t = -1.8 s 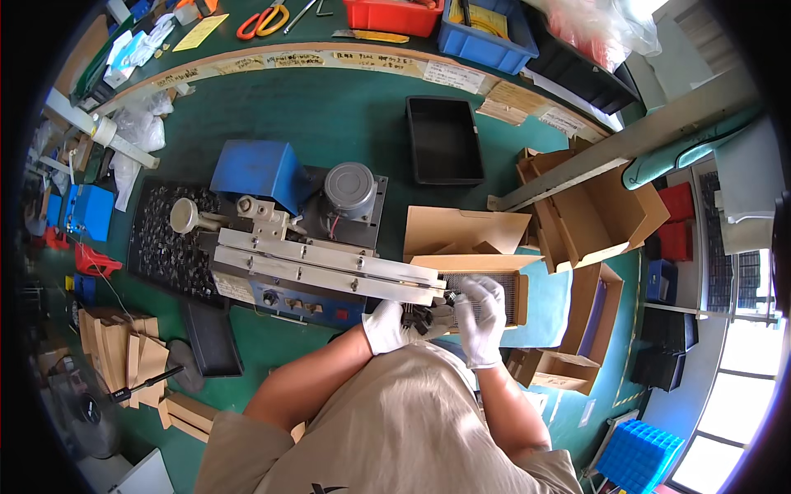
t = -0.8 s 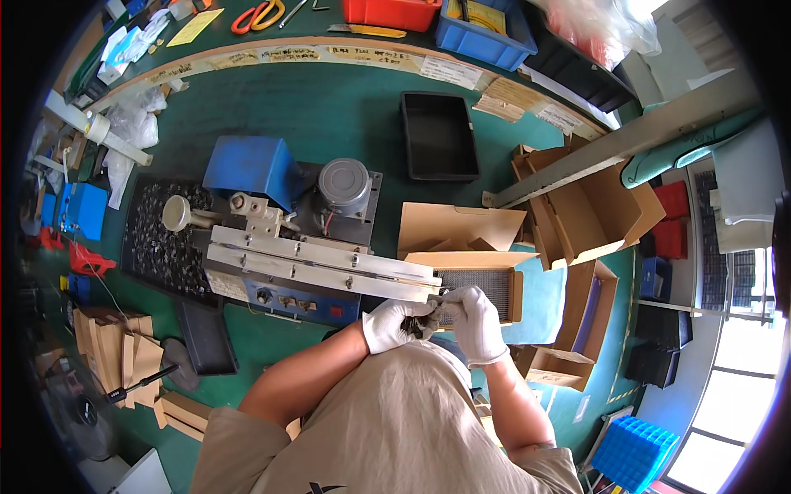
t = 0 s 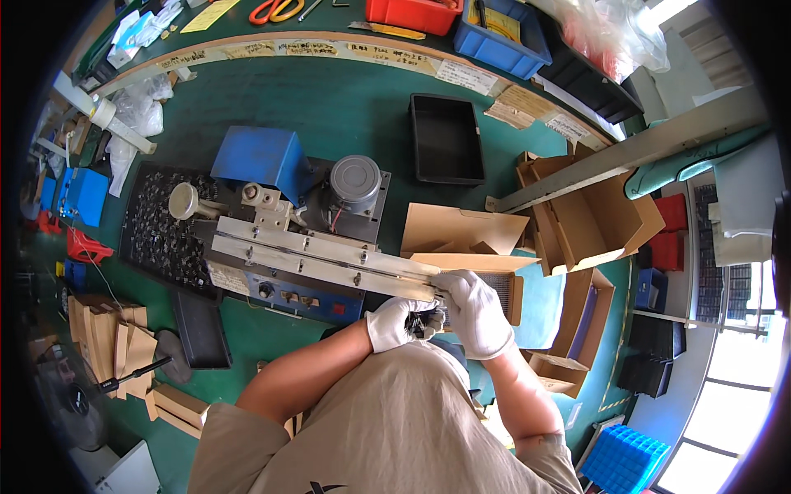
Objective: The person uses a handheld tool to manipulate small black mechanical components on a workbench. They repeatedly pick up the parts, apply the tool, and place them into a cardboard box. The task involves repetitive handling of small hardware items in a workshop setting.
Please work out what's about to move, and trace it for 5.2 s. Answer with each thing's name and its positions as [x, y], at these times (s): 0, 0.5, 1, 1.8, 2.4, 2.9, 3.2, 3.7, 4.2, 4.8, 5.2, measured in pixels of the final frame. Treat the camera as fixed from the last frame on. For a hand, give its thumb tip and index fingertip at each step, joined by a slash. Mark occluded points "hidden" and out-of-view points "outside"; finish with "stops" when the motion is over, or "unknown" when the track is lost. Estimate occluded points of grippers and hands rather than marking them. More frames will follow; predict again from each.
left hand: [431, 300]/[441, 307] [425, 293]/[441, 306] [429, 288]/[445, 303] [427, 289]/[446, 301] [425, 294]/[443, 310] [424, 290]/[440, 305] [425, 289]/[441, 301] [423, 287]/[443, 300] [426, 293]/[444, 308] [421, 290]/[440, 303] [425, 285]/[443, 295]
right hand: [448, 297]/[440, 283] [440, 319]/[437, 308] [454, 296]/[454, 281] [428, 335]/[428, 307] [451, 315]/[454, 311] [464, 294]/[460, 276] [457, 293]/[456, 276] [440, 317]/[441, 302] [463, 307]/[463, 297] [444, 295]/[435, 274] [431, 324]/[429, 309]

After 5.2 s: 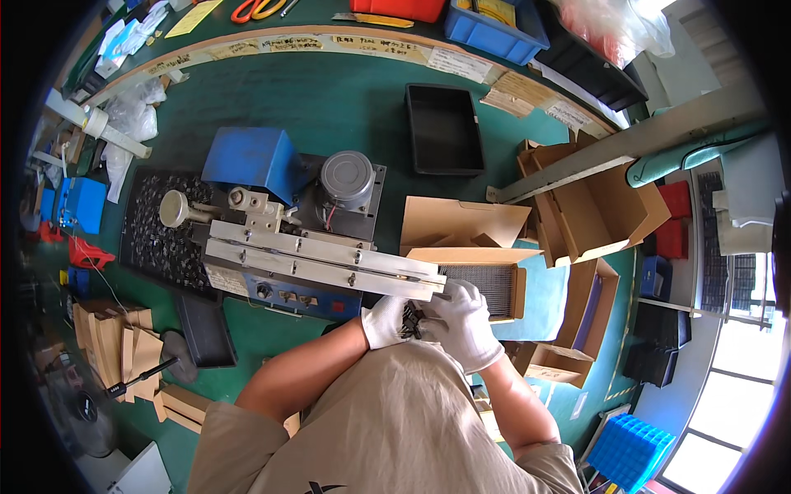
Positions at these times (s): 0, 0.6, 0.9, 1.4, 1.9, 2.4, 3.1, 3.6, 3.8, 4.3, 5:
left hand: [424, 281]/[443, 290] [426, 287]/[444, 305] [425, 287]/[442, 303] [431, 292]/[444, 311] [422, 287]/[443, 303] [422, 292]/[438, 303] [422, 287]/[442, 310] [417, 284]/[442, 313] [417, 284]/[443, 311] [428, 287]/[446, 305] [420, 290]/[439, 313]
right hand: [431, 320]/[428, 306] [460, 286]/[459, 278] [455, 285]/[454, 277] [464, 286]/[461, 281] [457, 303]/[456, 296] [411, 321]/[420, 311] [434, 306]/[438, 302] [463, 294]/[452, 260] [449, 286]/[442, 261] [420, 326]/[432, 311] [457, 286]/[456, 278]

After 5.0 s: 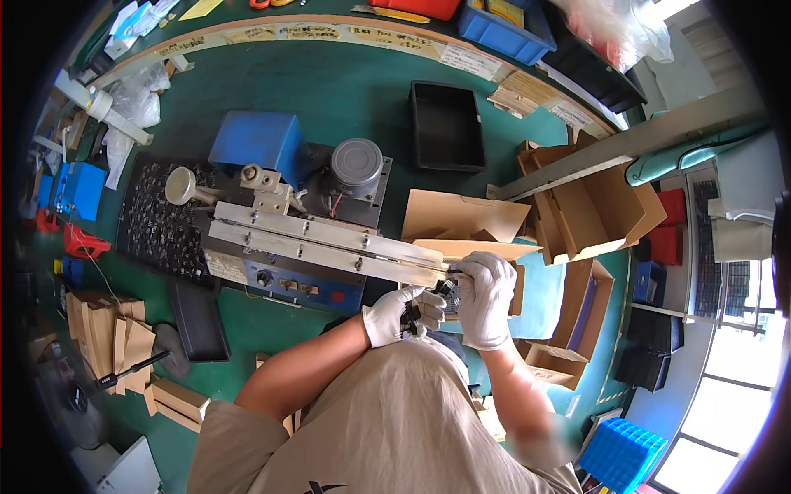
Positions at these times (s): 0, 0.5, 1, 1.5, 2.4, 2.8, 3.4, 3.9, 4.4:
bunch of small black components: [412, 317] [393, 325] [365, 326] [369, 322] [386, 320] [395, 318] [404, 318] stops
left hand: [422, 282]/[440, 305] [404, 289]/[421, 307] [374, 287]/[391, 313] [380, 283]/[399, 312] [396, 284]/[418, 298] [403, 287]/[425, 299] [407, 284]/[431, 299] [413, 281]/[432, 294] [414, 282]/[438, 294]
right hand: [461, 277]/[461, 268] [397, 276]/[382, 250] [390, 242]/[369, 214] [469, 277]/[468, 267] [396, 344]/[391, 318] [406, 338]/[405, 319] [467, 281]/[463, 256] [447, 303]/[452, 284] [428, 329]/[419, 314]

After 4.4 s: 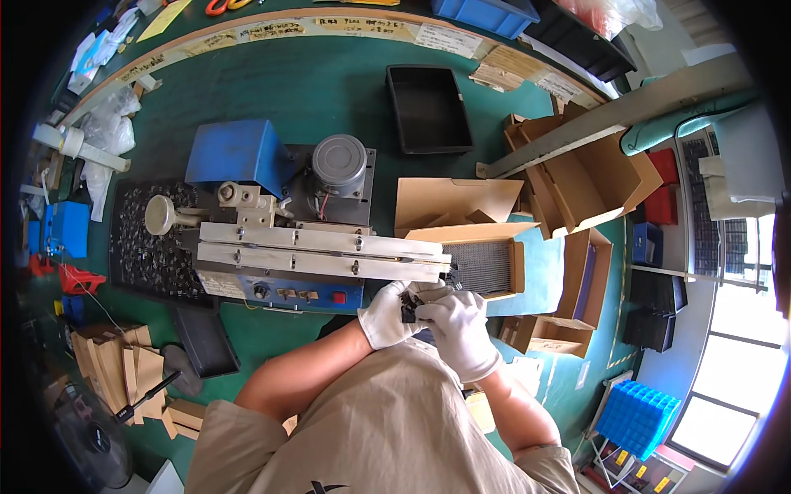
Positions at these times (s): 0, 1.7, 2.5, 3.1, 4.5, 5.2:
left hand: [414, 273]/[439, 283] [417, 279]/[435, 289] [426, 282]/[439, 306] [415, 278]/[434, 297] [419, 285]/[435, 304] [413, 273]/[440, 283]
right hand: [433, 321]/[423, 308] [414, 314]/[416, 301] [453, 296]/[455, 286] [459, 270]/[450, 251] [462, 267]/[461, 255] [442, 304]/[442, 278]

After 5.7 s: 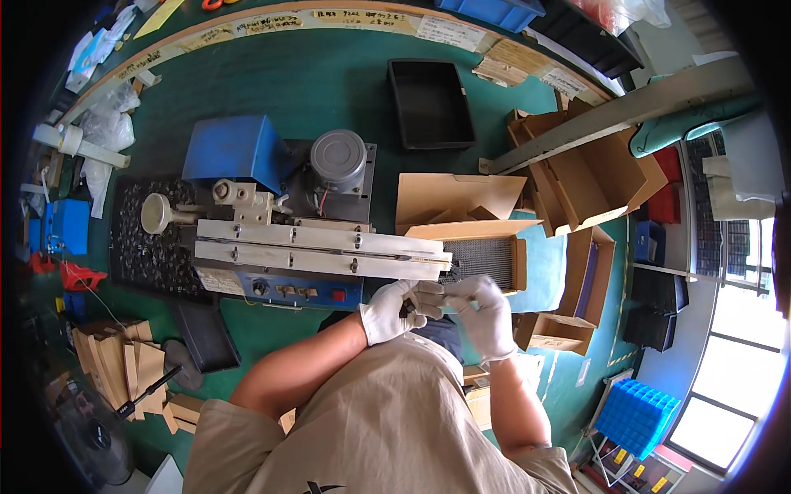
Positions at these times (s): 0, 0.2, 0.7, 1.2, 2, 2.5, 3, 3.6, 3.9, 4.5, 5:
left hand: [415, 274]/[439, 289] [416, 275]/[438, 291] [416, 276]/[441, 284] [420, 270]/[443, 289] [419, 272]/[442, 279] [416, 265]/[444, 275] [414, 270]/[437, 280] [415, 267]/[415, 261] [409, 262]/[407, 258] [406, 259]/[401, 258] [466, 282]/[462, 289]
right hand: [449, 302]/[450, 292] [469, 268]/[468, 258] [445, 303]/[442, 287] [467, 278]/[468, 271] [417, 318]/[420, 298] [432, 302]/[435, 288] [455, 266]/[455, 255] [497, 284]/[500, 275] [509, 300]/[508, 292] [499, 297]/[497, 289] [475, 280]/[466, 273]

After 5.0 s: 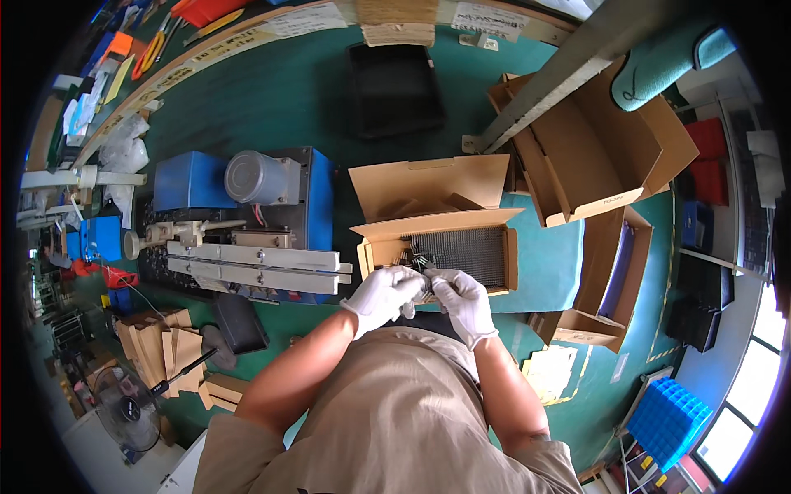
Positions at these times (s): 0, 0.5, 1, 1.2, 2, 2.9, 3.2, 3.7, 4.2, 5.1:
small black component with metal leads: [426, 285] [411, 299] [401, 312] [384, 320] [339, 311] [342, 261] hidden hidden hidden hidden
cluster of loose black components: [418, 261] [418, 261] [418, 261] [418, 261] [418, 261] [418, 261] [418, 261] [400, 264] [407, 252] [418, 254]
left hand: [420, 285]/[422, 291] [407, 300]/[403, 314] [386, 322]/[388, 311] [372, 322]/[374, 321] [330, 317]/[338, 324] [342, 323]/[348, 321] [357, 306]/[360, 308] [376, 309]/[378, 313] [375, 311]/[377, 318] [376, 304]/[374, 311]
right hand: [434, 283]/[428, 273] [419, 292]/[417, 285] [408, 300]/[407, 303] [387, 314]/[387, 308] [354, 320]/[347, 305] [375, 269]/[359, 249] [443, 263]/[445, 252] [394, 286]/[388, 257] [392, 281]/[392, 271] [399, 275]/[403, 271]

